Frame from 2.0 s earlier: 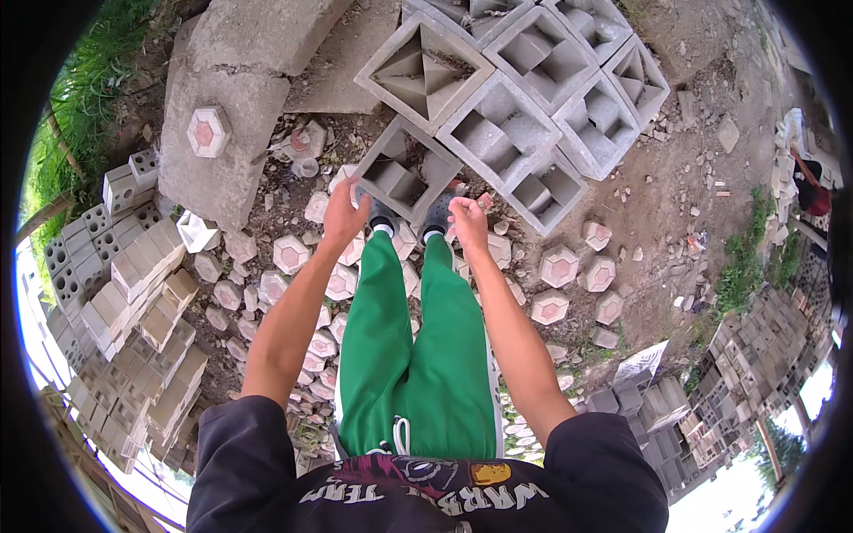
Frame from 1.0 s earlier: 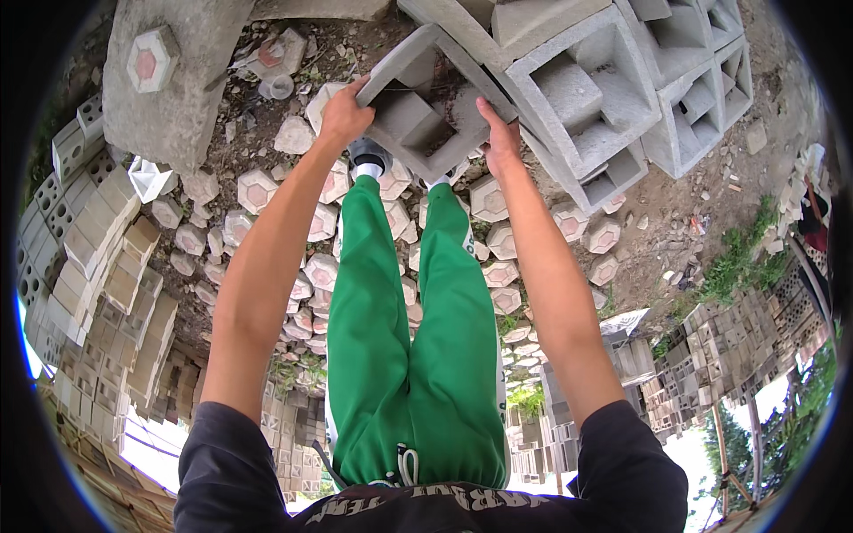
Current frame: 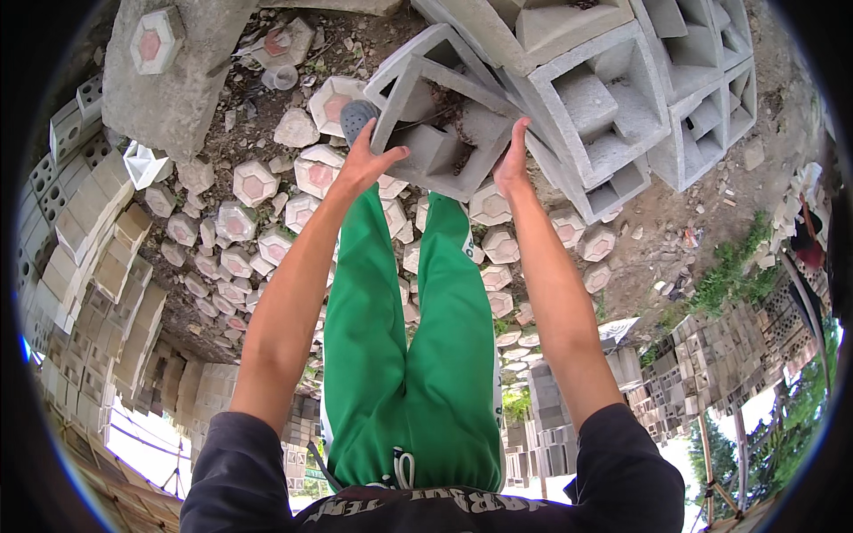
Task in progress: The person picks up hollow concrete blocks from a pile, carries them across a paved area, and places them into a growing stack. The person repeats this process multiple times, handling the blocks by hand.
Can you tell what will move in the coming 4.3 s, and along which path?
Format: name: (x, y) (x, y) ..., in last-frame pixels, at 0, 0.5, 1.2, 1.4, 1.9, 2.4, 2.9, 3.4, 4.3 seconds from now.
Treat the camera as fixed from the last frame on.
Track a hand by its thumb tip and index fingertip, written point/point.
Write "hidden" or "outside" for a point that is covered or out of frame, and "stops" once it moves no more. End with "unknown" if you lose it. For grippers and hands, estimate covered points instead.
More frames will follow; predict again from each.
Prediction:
square gray hollow concrete block: (444, 128) (441, 127) (443, 144) (440, 191) (457, 372) (489, 467) (540, 504) (482, 491) (470, 485)
left hand: (395, 142)/(373, 119) (370, 88)/(383, 115) (381, 104)/(388, 125) (358, 154)/(382, 166) (298, 344)/(351, 289) (297, 474)/(364, 387) (549, 525)/(573, 445) (557, 487)/(544, 453) unknown
right hand: (525, 121)/(500, 114) (519, 115)/(490, 109) (506, 143)/(483, 134) (504, 178)/(480, 167) (598, 321)/(546, 274) (667, 457)/(627, 391) (577, 512)/(589, 467) (465, 499)/(482, 475) (446, 492)/(459, 471)

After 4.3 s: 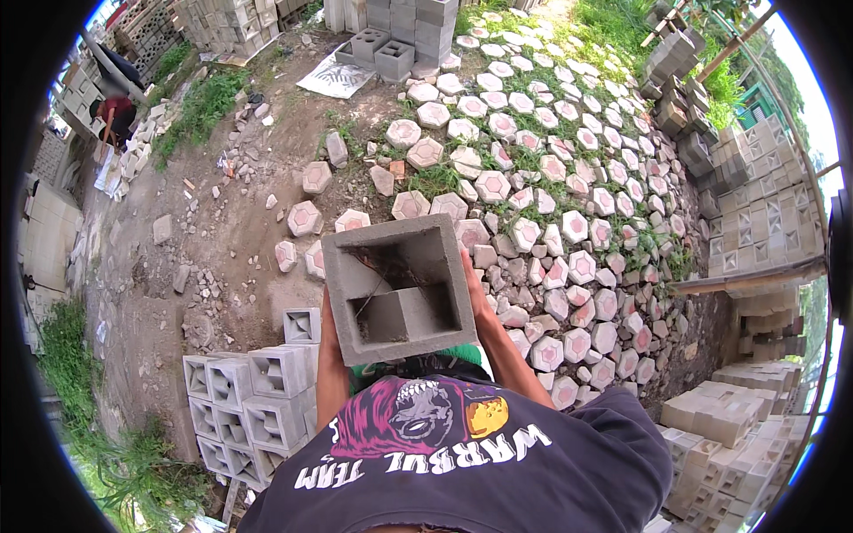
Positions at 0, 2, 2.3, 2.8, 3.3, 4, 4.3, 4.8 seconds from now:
square gray hollow concrete block: (399, 289) (500, 71) (510, 50) (519, 6) (542, 0) (585, 6) (603, 14) (627, 21)
right hand: (464, 252)/(436, 254) (550, 74)/(527, 76) (554, 61)/(534, 63) (556, 18)/(541, 24) (573, 14)/(561, 16) (609, 18)/(600, 20) (624, 25)/(616, 28) (641, 33)/(634, 37)

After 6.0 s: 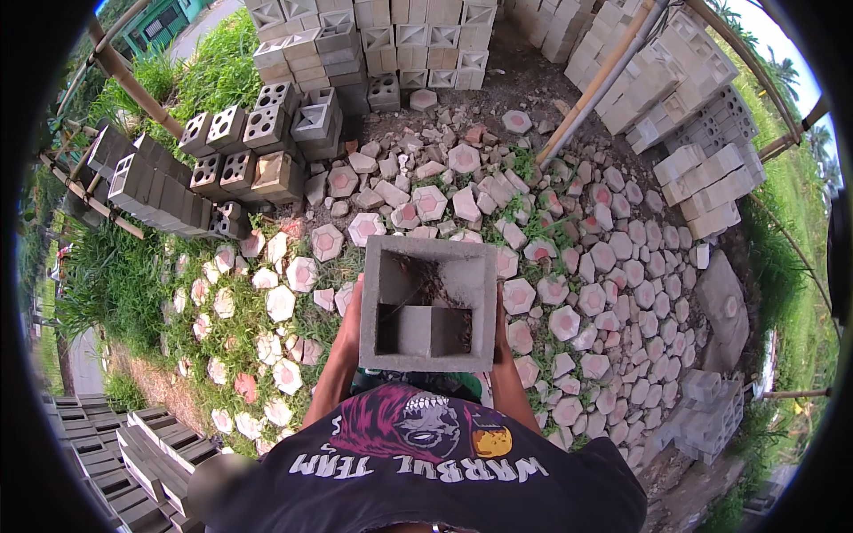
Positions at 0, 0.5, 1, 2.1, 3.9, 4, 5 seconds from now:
square gray hollow concrete block: (429, 304) (428, 198) (432, 147) (447, 77) (402, 66) (403, 68) (394, 94)
left hand: (358, 278)/(378, 276) (365, 169)/(388, 181) (373, 123)/(395, 142) (401, 59)/(412, 80) (372, 66)/(383, 74) (373, 67)/(383, 76) (373, 93)/(365, 112)
right hand: (502, 286)/(471, 278) (495, 186)/(468, 185) (490, 133)/(465, 143) (483, 68)/(469, 84) (424, 53)/(419, 66) (424, 55)/(419, 68) (409, 76)/(402, 84)

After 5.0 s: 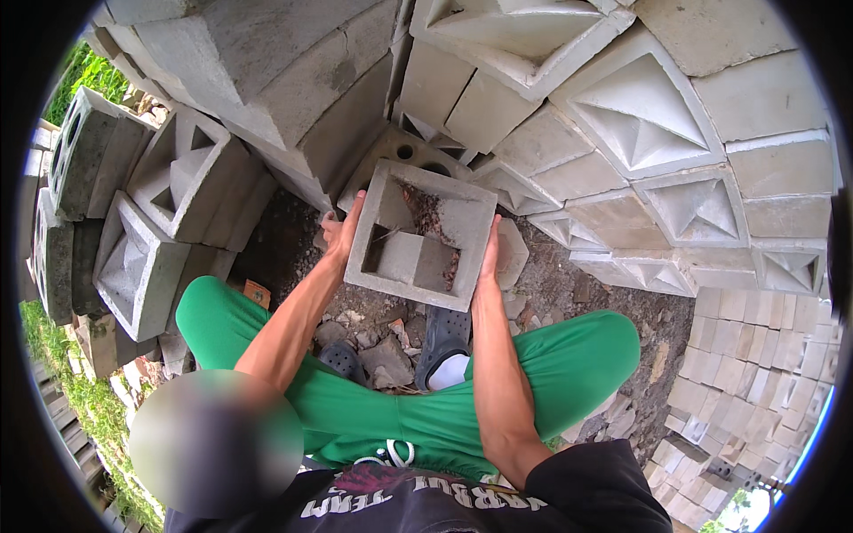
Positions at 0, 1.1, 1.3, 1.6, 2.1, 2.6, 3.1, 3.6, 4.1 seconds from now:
square gray hollow concrete block: (422, 235) (423, 232) (420, 230) (412, 212) (410, 177) (407, 170) (409, 169) (409, 164) (412, 163)
left hand: (363, 196)/(327, 218) (337, 259)/(368, 248) (334, 249)/(363, 227) (320, 232)/(355, 201) (328, 191)/(349, 164) (331, 190)/(346, 170) (333, 186)/(355, 161) (340, 176)/(353, 165) (338, 189)/(345, 179)
right hand: (501, 215)/(466, 205) (501, 209)/(470, 202) (500, 209)/(471, 197) (493, 202)/(467, 186) (493, 169)/(465, 156) (489, 164)/(458, 154) (448, 175)/(467, 168) (450, 171)/(468, 163) (448, 184)/(465, 179)

